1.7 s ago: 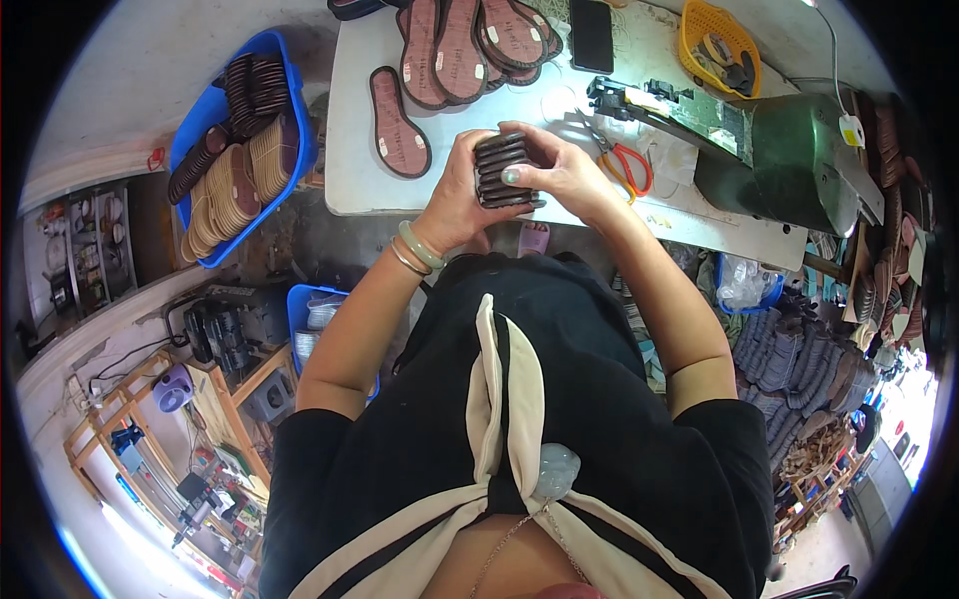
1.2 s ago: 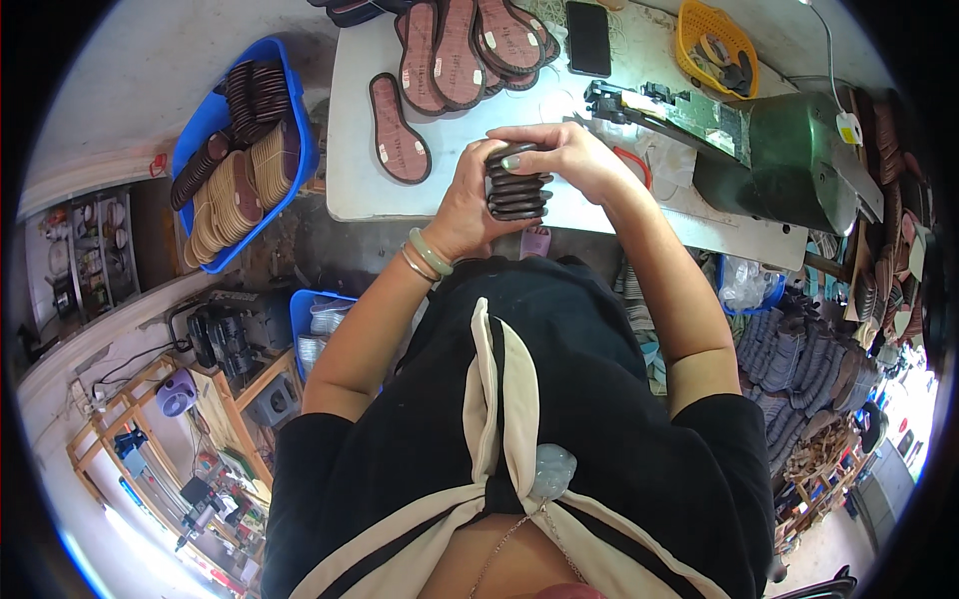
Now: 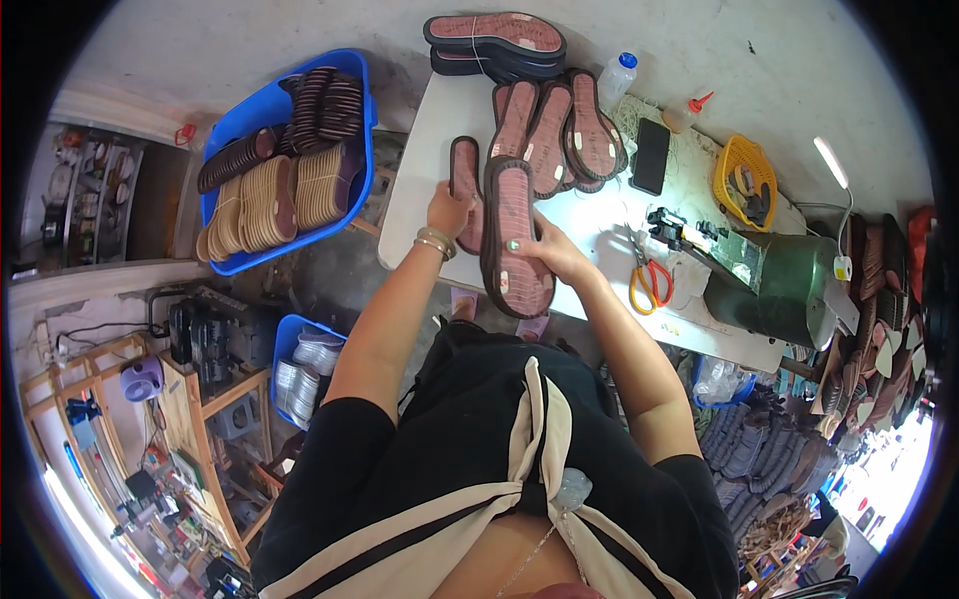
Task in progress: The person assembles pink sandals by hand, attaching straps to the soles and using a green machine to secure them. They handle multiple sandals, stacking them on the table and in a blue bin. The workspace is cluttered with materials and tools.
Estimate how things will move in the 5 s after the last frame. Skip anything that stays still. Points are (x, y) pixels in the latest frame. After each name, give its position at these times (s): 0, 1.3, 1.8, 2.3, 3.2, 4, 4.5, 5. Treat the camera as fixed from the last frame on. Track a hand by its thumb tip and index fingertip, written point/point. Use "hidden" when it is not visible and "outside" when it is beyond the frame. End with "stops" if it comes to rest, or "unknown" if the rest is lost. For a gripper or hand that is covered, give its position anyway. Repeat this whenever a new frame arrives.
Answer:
stack of pink soles with dark edges: (514, 240) (451, 206) (441, 202) stops
batch of pink soles with dark edges: (551, 132) (552, 142) (560, 154) (569, 164) (542, 233) (547, 246) (509, 224) (523, 228)
single pink sole: (466, 192) (403, 192) hidden hidden hidden hidden hidden hidden
left hand: (469, 198)/(446, 182) (420, 197)/(397, 171) (535, 121)/(501, 122) (553, 132)/(559, 143) (518, 218)/(486, 206) (562, 234)/(540, 198) (474, 184)/(469, 194) (565, 201)/(548, 190)
right hand: (510, 248)/(519, 213) (553, 157)/(567, 144) (585, 128)/(610, 154) (573, 140)/(607, 131) (588, 231)/(588, 220) (565, 240)/(579, 212) (526, 220)/(548, 194) (598, 198)/(595, 181)

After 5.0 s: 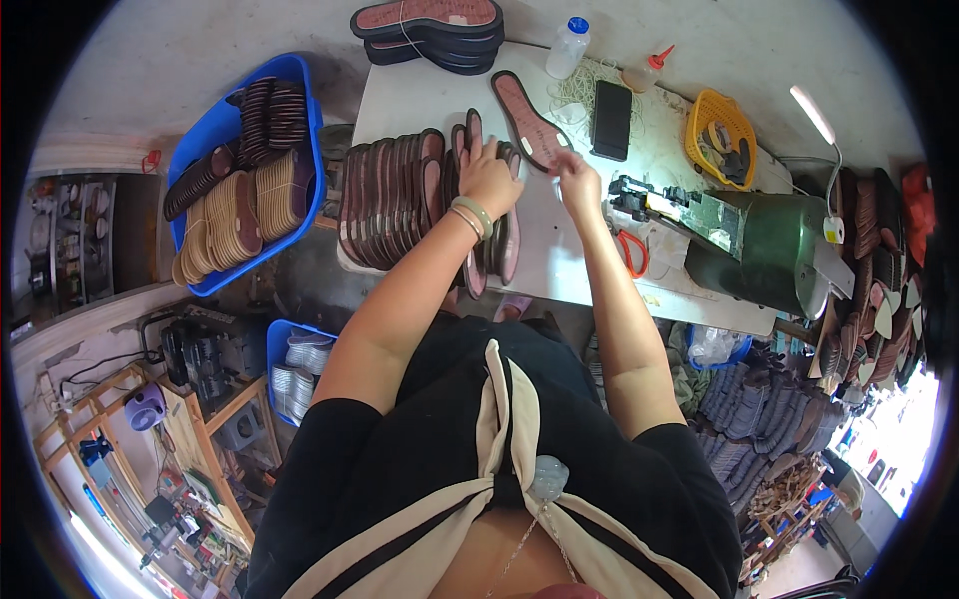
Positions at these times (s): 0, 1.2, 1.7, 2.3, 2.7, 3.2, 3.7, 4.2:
batch of pink soles with dark edges: (482, 210) (484, 211) (490, 210) (519, 204) (510, 262) (523, 250) (506, 241) (521, 223)
single pink sole: (530, 123) (522, 140) (542, 234) hidden hidden hidden hidden hidden
left hand: (520, 178)/(502, 168) (451, 199)/(434, 184) (461, 180)/(454, 179) (501, 241)/(467, 157) (498, 296)/(499, 223) (507, 290)/(511, 207) (501, 200)/(475, 198) (516, 245)/(503, 192)
right hand: (558, 170)/(553, 152) (536, 167)/(541, 133) (528, 229)/(552, 190) (517, 264)/(570, 192) (505, 301)/(536, 238) (509, 284)/(540, 231) (524, 206)/(539, 198) (514, 247)/(547, 196)

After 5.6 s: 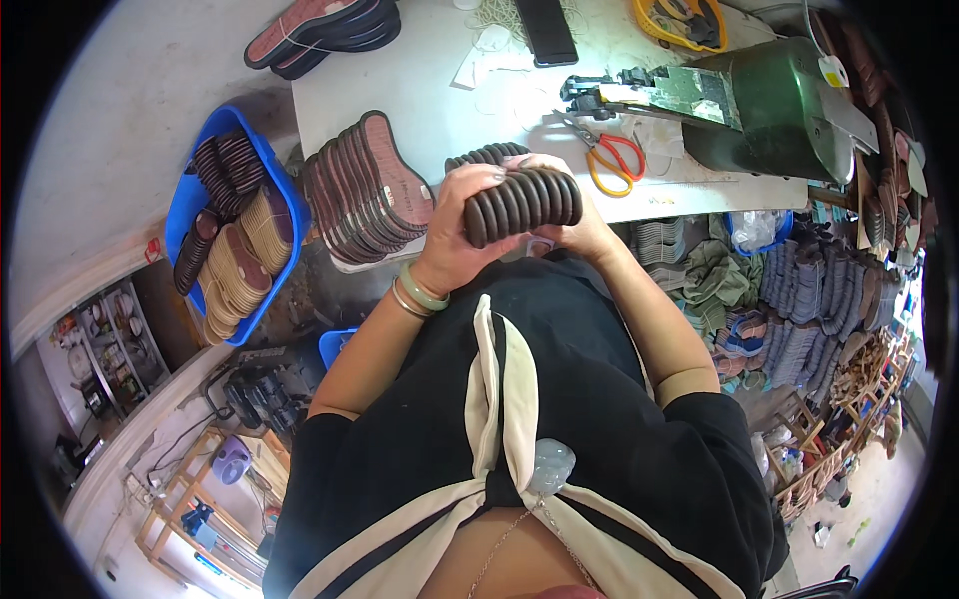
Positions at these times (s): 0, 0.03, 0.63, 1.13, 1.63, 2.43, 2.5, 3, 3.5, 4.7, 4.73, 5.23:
stack of pink soles with dark edges: (364, 189) (364, 189) (364, 189) (364, 189) (367, 191) (389, 174) (399, 189) (415, 221) (454, 214) (420, 185) (423, 183) (425, 199)
batch of pink soles with dark edges: (514, 198) (512, 197) (500, 197) (453, 134) (432, 155) hidden hidden hidden hidden hidden hidden hidden
left hand: (517, 233)/(497, 178) (516, 234)/(496, 179) (488, 190)/(485, 185) (442, 140)/(410, 134) (348, 196)/(320, 197) (356, 214)/(335, 171) (364, 226)/(340, 180) (395, 249)/(371, 193) (411, 240)/(401, 185) (417, 132)/(409, 115) (418, 134)/(409, 116) (407, 137)/(416, 130)
right hand: (520, 229)/(521, 163) (518, 229)/(520, 163) (494, 237)/(494, 173) (455, 148)/(485, 106) (424, 130)/(448, 110) (454, 218)/(478, 150) (458, 236)/(478, 172) (462, 259)/(473, 204) (486, 242)/(503, 192) (434, 212)/(456, 239) (433, 218)/(450, 243) (527, 135)/(535, 132)

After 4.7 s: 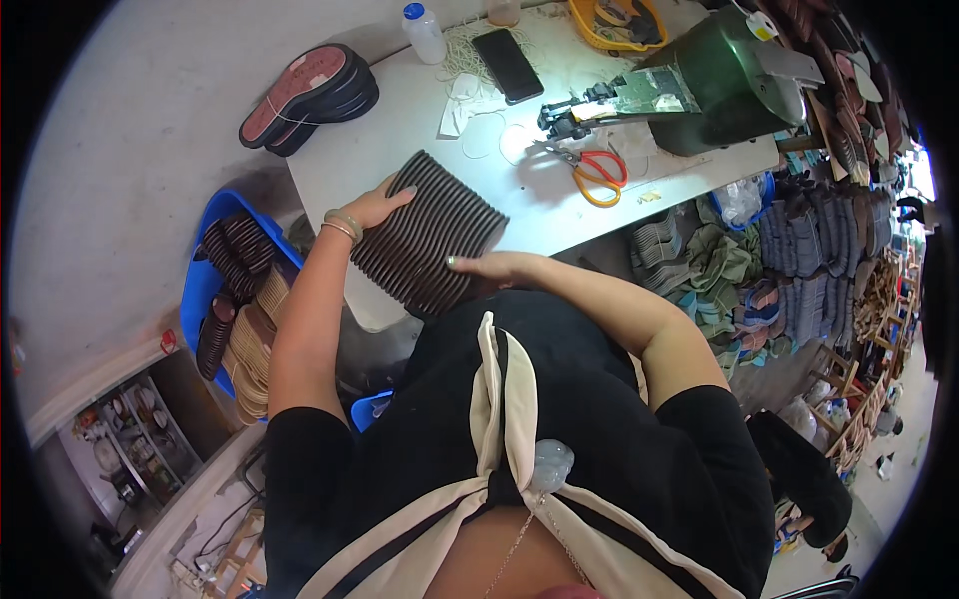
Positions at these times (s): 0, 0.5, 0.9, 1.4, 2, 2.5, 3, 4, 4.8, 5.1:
stack of pink soles with dark edges: (430, 235) (433, 249) (441, 266) (450, 282) (423, 278) (444, 235) (420, 245) (409, 209) (390, 270) (382, 255)
thin white elastic band: (518, 144) (523, 157) (414, 173) (424, 199) (430, 258) (436, 216) hidden hidden hidden (423, 266)
left hand: (415, 190)/(402, 175) (406, 195)/(410, 187) (402, 212)/(398, 198) (419, 217)/(426, 204) (371, 248)/(388, 235) (418, 266)/(394, 250) (330, 237)/(353, 223) (396, 271)/(358, 217) (402, 310)/(329, 252) (388, 277)/(332, 234)
right hand: (447, 265)/(466, 287) (512, 170)/(519, 166) (426, 162)/(419, 163) (436, 191)/(425, 167) (493, 271)/(488, 261) (505, 215)/(501, 186) (462, 263)/(471, 169) (464, 229)/(477, 145) (498, 250)/(512, 170) (479, 245)/(491, 154)

